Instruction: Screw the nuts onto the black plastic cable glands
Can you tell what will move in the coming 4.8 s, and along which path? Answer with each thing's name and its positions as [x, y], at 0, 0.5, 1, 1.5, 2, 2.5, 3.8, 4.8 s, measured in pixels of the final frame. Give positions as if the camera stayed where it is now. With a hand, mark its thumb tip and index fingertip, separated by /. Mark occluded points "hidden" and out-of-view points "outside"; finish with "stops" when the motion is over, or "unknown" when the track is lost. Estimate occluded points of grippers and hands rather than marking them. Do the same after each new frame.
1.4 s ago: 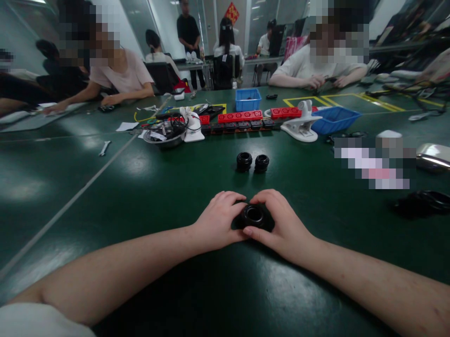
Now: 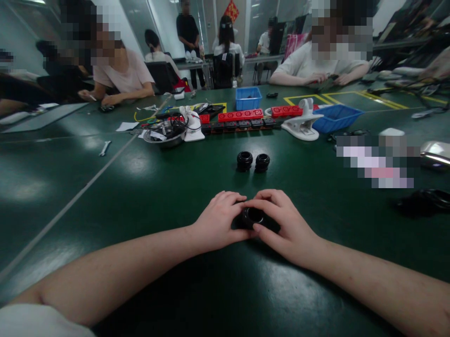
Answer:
right hand: [257, 224]/[244, 207] [253, 233]/[237, 212] [252, 229]/[248, 198] [258, 225]/[248, 207] [256, 233]/[243, 204] [257, 222]/[247, 206] [253, 226]/[247, 207] [254, 227]/[252, 202]

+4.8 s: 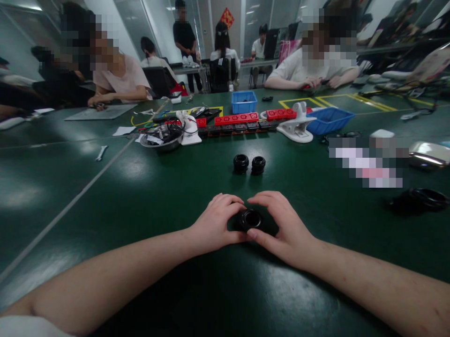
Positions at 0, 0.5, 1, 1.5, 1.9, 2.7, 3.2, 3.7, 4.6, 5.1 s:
right hand: [250, 230]/[248, 205] [260, 226]/[240, 223] [252, 237]/[242, 216] [250, 230]/[244, 210] [257, 228]/[238, 220] [251, 232]/[248, 205] [259, 232]/[239, 221] [267, 242]/[247, 239] [258, 228]/[242, 216] [249, 238]/[236, 217]

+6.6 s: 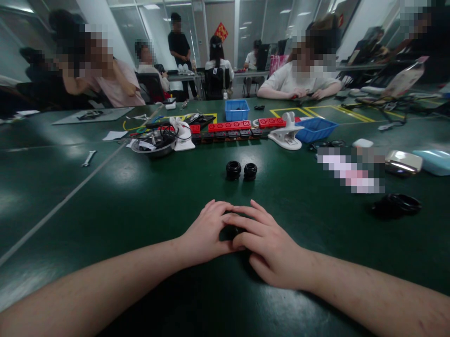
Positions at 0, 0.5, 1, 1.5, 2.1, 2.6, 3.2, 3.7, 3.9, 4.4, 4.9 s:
black plastic cable gland body: [228, 233] [234, 233] [246, 235] [250, 241] [255, 228] [253, 239] [259, 234] [256, 232] [255, 238] stops
black plastic gland nut: [239, 231] [244, 227] [245, 226] [248, 241] [250, 226] [248, 237] [251, 231] [246, 229] [248, 238] [251, 231] [250, 235]
left hand: [244, 247]/[242, 218] [243, 249]/[241, 223] [246, 247]/[238, 199] [243, 248]/[279, 245] [266, 230]/[250, 218] [251, 246]/[273, 241] [259, 243]/[247, 225] [266, 246]/[256, 216] [246, 246]/[267, 242] [258, 244]/[244, 222] [248, 247]/[264, 234]
right hand: [256, 251]/[236, 253] [249, 233]/[239, 210] [255, 217]/[245, 206] [252, 255]/[239, 228] [246, 245]/[243, 230] [248, 252]/[239, 231] [247, 254]/[240, 231] stops

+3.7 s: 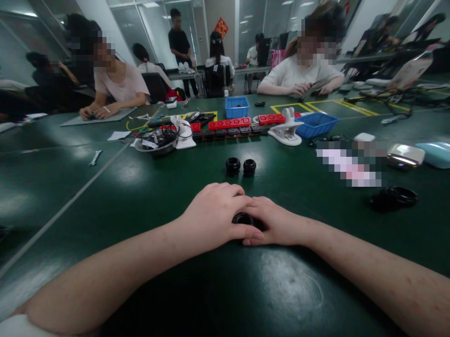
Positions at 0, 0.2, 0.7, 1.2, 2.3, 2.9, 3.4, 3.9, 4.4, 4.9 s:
left hand: [261, 236]/[253, 209] [242, 236]/[262, 232] [255, 235]/[241, 215] [244, 236]/[260, 224] [248, 229]/[253, 215] [250, 236]/[240, 218] [261, 229]/[249, 210] [240, 230]/[267, 225] [252, 234]/[238, 219] [255, 236]/[255, 213]

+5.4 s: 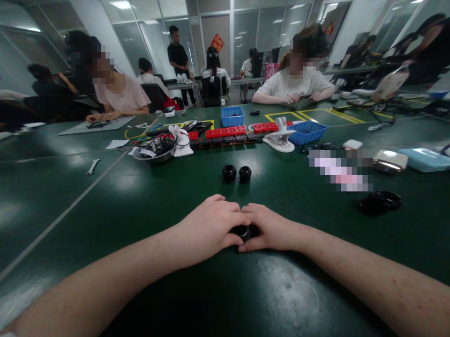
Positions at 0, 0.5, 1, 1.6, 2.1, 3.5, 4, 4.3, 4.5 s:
left hand: [241, 241]/[249, 231] [250, 233]/[238, 218] [236, 235]/[255, 226] [247, 240]/[231, 226] [241, 241]/[256, 229] [235, 237]/[253, 237] [241, 240]/[251, 228] [248, 240]/[239, 226] [252, 236]/[236, 225]

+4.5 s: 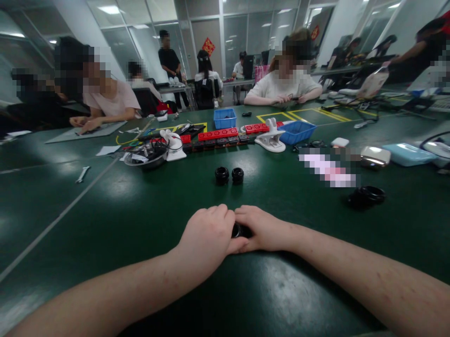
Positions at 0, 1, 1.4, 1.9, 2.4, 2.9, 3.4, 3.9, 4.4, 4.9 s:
black plastic cable gland body: [245, 232] [245, 234] [240, 235] [222, 240] [222, 233] [218, 225] stops
black plastic gland nut: [236, 230] [235, 232] [231, 231] [232, 234] [237, 207] [241, 207] [246, 205] [242, 217] stops
left hand: [244, 237]/[228, 227] [235, 244]/[240, 226] [233, 251]/[228, 213] [234, 255]/[236, 222] [230, 249]/[224, 230] [227, 237]/[221, 222] [225, 233]/[219, 219] [226, 237]/[218, 222] stops
right hand: [232, 254]/[232, 234] [233, 255]/[227, 233] [233, 259]/[223, 222] [226, 258]/[221, 226] [238, 218]/[232, 197] [241, 218]/[242, 208] [245, 212]/[247, 210] [232, 221]/[240, 221] [233, 221]/[245, 223] [243, 223]/[242, 216]

